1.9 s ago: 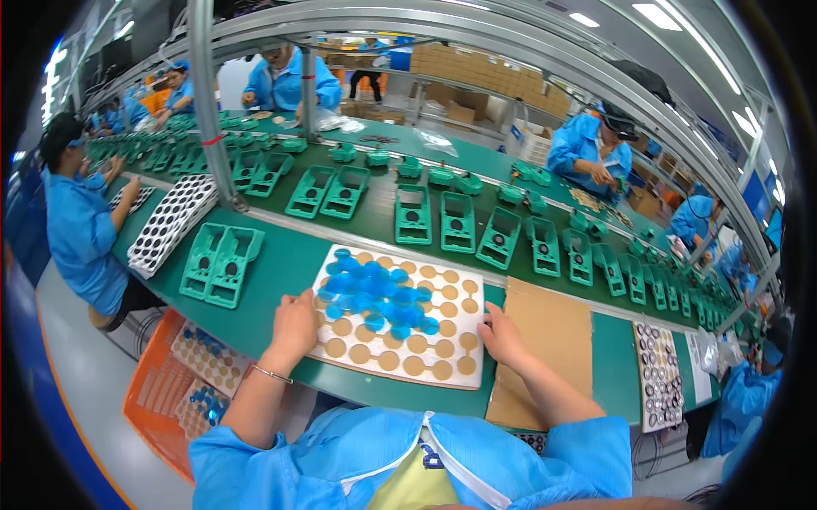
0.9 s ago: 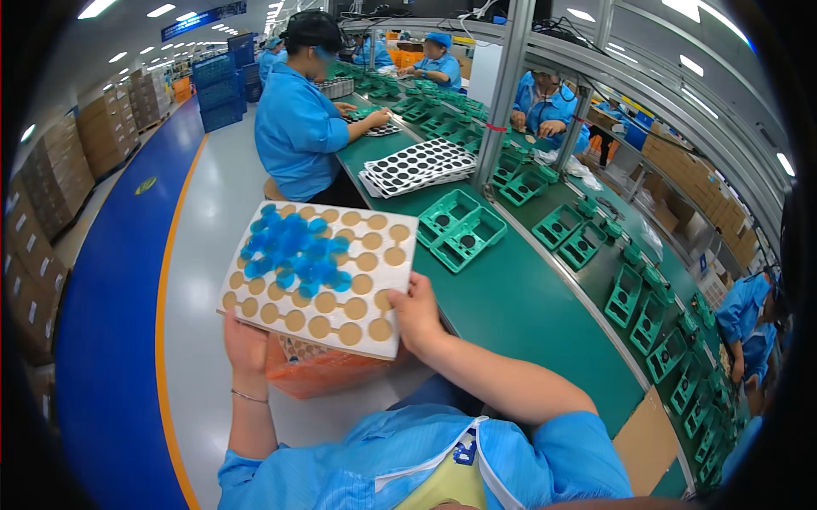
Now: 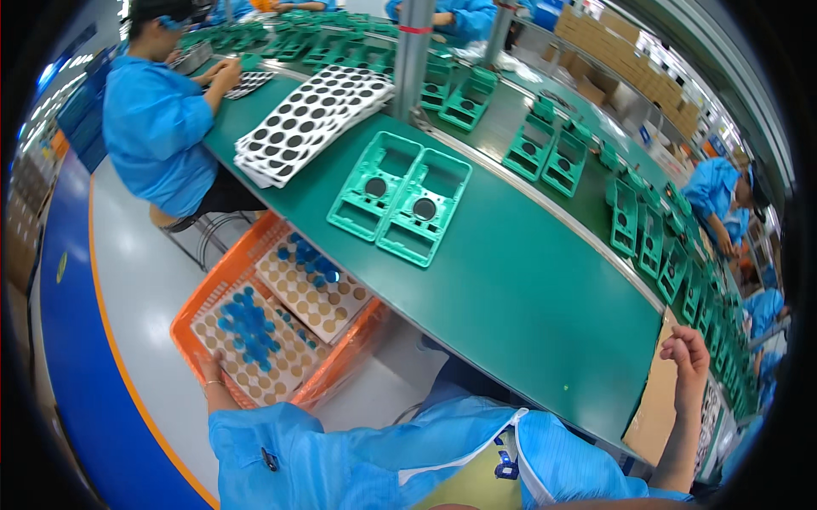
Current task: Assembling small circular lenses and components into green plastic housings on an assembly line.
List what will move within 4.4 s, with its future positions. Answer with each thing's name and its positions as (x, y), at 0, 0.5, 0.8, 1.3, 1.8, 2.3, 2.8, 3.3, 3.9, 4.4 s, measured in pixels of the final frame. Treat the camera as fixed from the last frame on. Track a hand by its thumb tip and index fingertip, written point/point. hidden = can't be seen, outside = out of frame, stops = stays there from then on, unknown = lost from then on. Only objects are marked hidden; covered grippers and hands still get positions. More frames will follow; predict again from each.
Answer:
stack of foam trays of black speakers: (577, 461) (577, 461) (577, 461) (577, 461) (577, 461) (575, 467) (580, 467) (586, 471) (586, 476) (579, 472)
left hand: (220, 350)/(207, 344) (426, 371)/(403, 277) (673, 363)/(696, 323) (643, 475)/(669, 472) (656, 464)/(673, 465) (664, 457)/(677, 456) (665, 465)/(673, 465) (657, 471)/(672, 468) stops

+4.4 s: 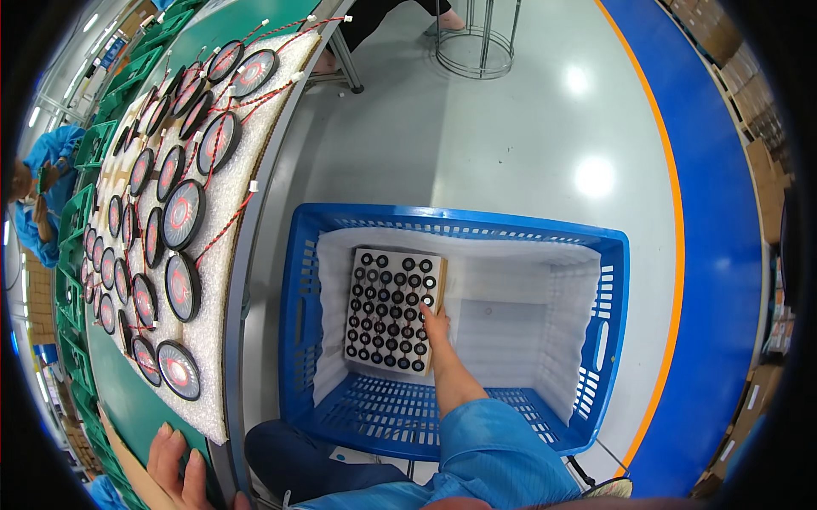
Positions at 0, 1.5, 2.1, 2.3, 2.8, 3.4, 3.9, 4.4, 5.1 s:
stack of foam trays of black speakers: (394, 311) (385, 311) (412, 319) (435, 330) (455, 348) outside outside hidden outside
left hand: (238, 491)/(194, 449) (246, 508)/(209, 473) (177, 466)/(135, 405) (224, 486)/(188, 442) (240, 499)/(200, 457) (333, 452)/(319, 374) outside/(383, 495) unknown
right hand: (419, 306)/(443, 305) (410, 308)/(428, 302) (443, 325)/(452, 314) (466, 334)/(476, 320) (500, 346)/(503, 325) (610, 449)/(594, 395) outside/(568, 501) unknown

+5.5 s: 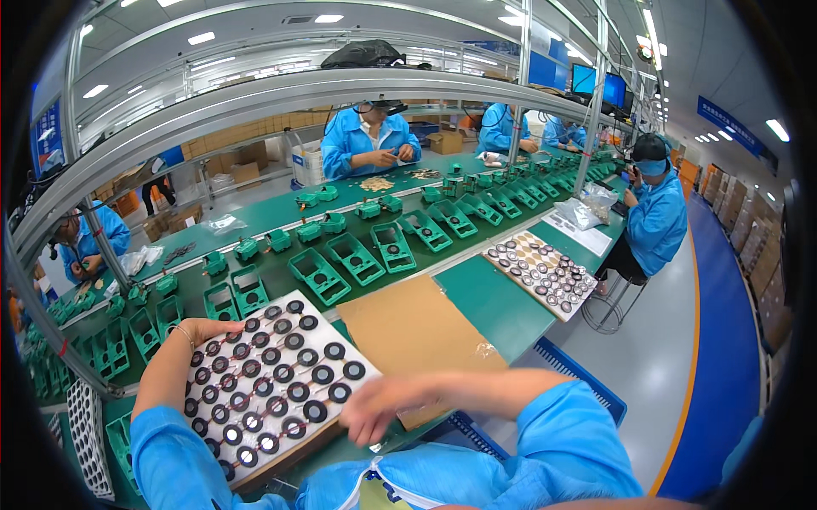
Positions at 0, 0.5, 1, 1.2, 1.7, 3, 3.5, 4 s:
pair of green plastic housings: (337, 266) (337, 266) (345, 268) (346, 264) (342, 259) (423, 310) stops
left hand: (242, 327)/(247, 338) (257, 322)/(255, 342) (272, 322)/(265, 325) (268, 319)/(260, 320) (192, 347)/(181, 344) (312, 445)/(300, 407) (343, 443)/(329, 404) (336, 417)/(312, 370)
right hand: (351, 409)/(350, 417) (422, 329)/(419, 312) (329, 263)/(341, 253) (340, 262)/(346, 254) (343, 250)/(344, 248) (369, 411)/(362, 399) (346, 363)/(340, 355) (344, 366)/(337, 361)

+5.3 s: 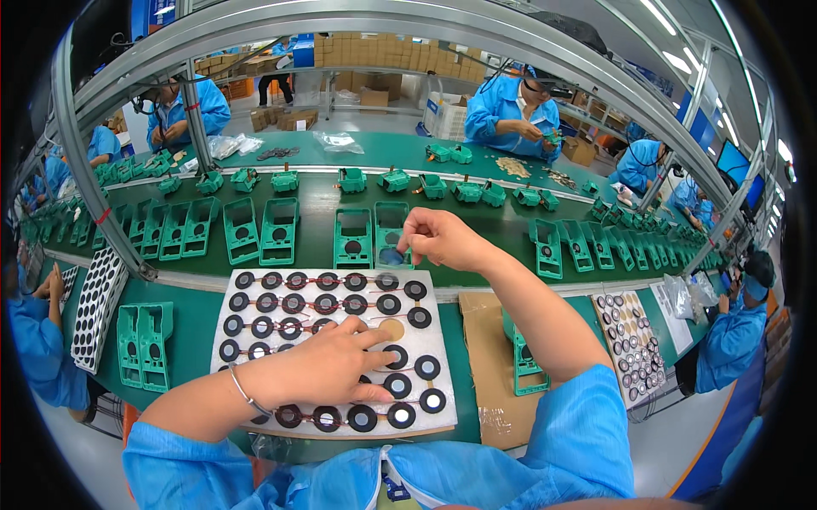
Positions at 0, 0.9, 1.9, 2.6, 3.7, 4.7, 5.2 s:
pair of green plastic housings: (373, 236) (373, 236) (373, 236) (373, 236) (373, 236) (414, 241) (540, 244)
strip of clear tape: (393, 259) (406, 241) (392, 245) (415, 184) hidden hidden hidden
left hand: (387, 399)/(390, 356) (372, 280)/(370, 292) (396, 336)/(394, 292) (389, 241)/(384, 228) (383, 275)/(383, 272) (354, 224)/(350, 220) (190, 373)/(185, 360)
right hand: (409, 243)/(411, 242) (428, 216)/(430, 218) (410, 226)/(412, 228) (432, 172)/(429, 173) (405, 258)/(404, 265) (406, 230)/(418, 229) (547, 227)/(558, 227)

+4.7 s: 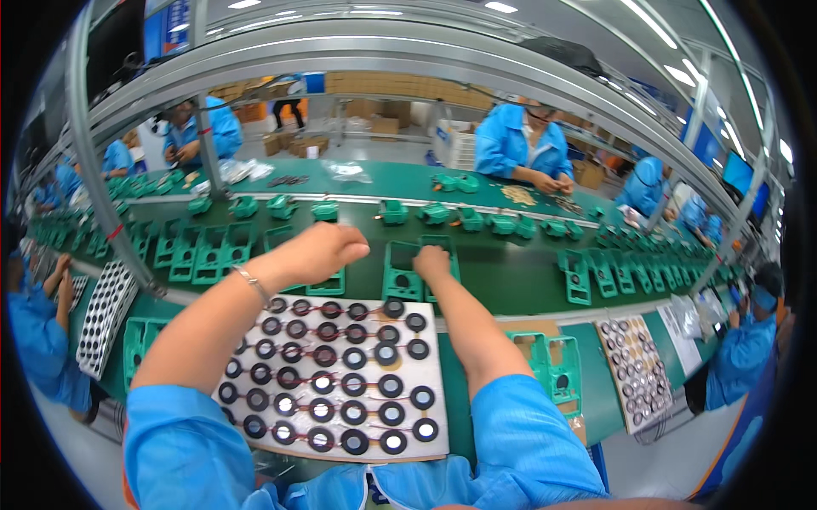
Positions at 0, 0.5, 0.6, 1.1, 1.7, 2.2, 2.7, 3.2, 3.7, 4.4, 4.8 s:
pair of green plastic housings: (419, 269) (541, 270) (592, 306) (608, 385) (599, 378) (587, 382) stops
pair of green plastic housings: (304, 261) (304, 261) (304, 261) (304, 261) (304, 261) (304, 261) (304, 261) (304, 261) (318, 260) (288, 230) (175, 333)
small round black speaker with wire: (277, 305) (277, 305) (277, 305) (277, 305) (277, 305) (277, 305) (247, 304) (250, 311) stops
left hand: (358, 254)/(355, 250) (198, 387)/(194, 375) (209, 409)/(201, 394) (275, 462)/(230, 424) (213, 445)/(196, 423) (202, 361)/(235, 362) (213, 369)/(243, 364) (225, 352)/(245, 352) (329, 254)/(313, 255) (296, 220)/(286, 221) (178, 325)/(172, 324)
right hand: (412, 257)/(424, 257) (550, 253)/(560, 252) (598, 292)/(607, 289) (614, 363)/(616, 364) (599, 350)/(602, 350) (508, 310)/(515, 307) (427, 309)/(422, 309) (407, 274)/(413, 276) (347, 254)/(356, 260) (380, 218)/(393, 209) (388, 295)/(388, 274)

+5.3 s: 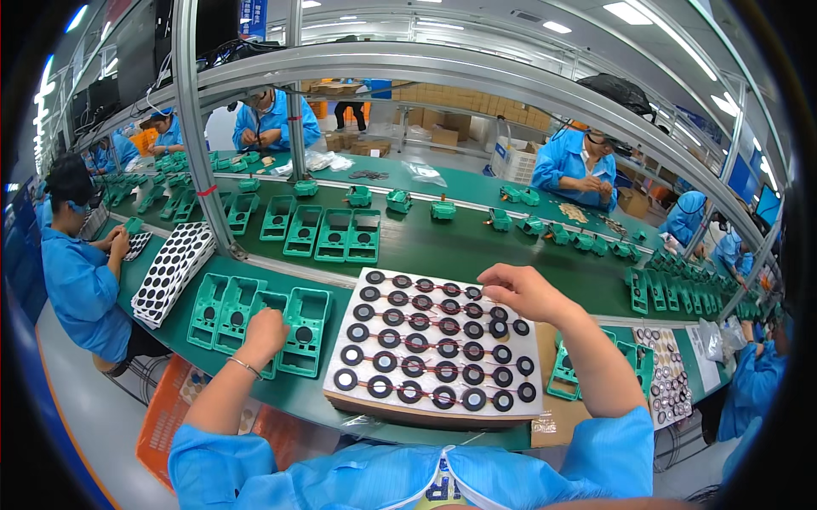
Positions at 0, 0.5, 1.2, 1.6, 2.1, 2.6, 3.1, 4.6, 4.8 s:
small round black speaker with wire: (375, 277) hidden hidden (431, 285) (430, 280) (447, 259) (445, 268) (457, 249) (467, 238)
round blue protective film: hidden hidden hidden (432, 284) (415, 281) (401, 278) (376, 278) stops
left hand: (287, 326)/(276, 322) (381, 276)/(383, 270) (384, 260)/(383, 262) (428, 260)/(429, 261) (417, 279)/(419, 285) (391, 276)/(391, 280) (362, 273)/(361, 275) (437, 230)/(444, 254) (402, 233)/(393, 241)
right hand: (488, 292)/(484, 280) (481, 283)/(475, 281) (475, 273)/(468, 272) (448, 269)/(425, 279) (431, 293)/(426, 266) (444, 263)/(443, 247) (455, 261)/(442, 253) (460, 264)/(466, 238) (468, 252)/(475, 232)

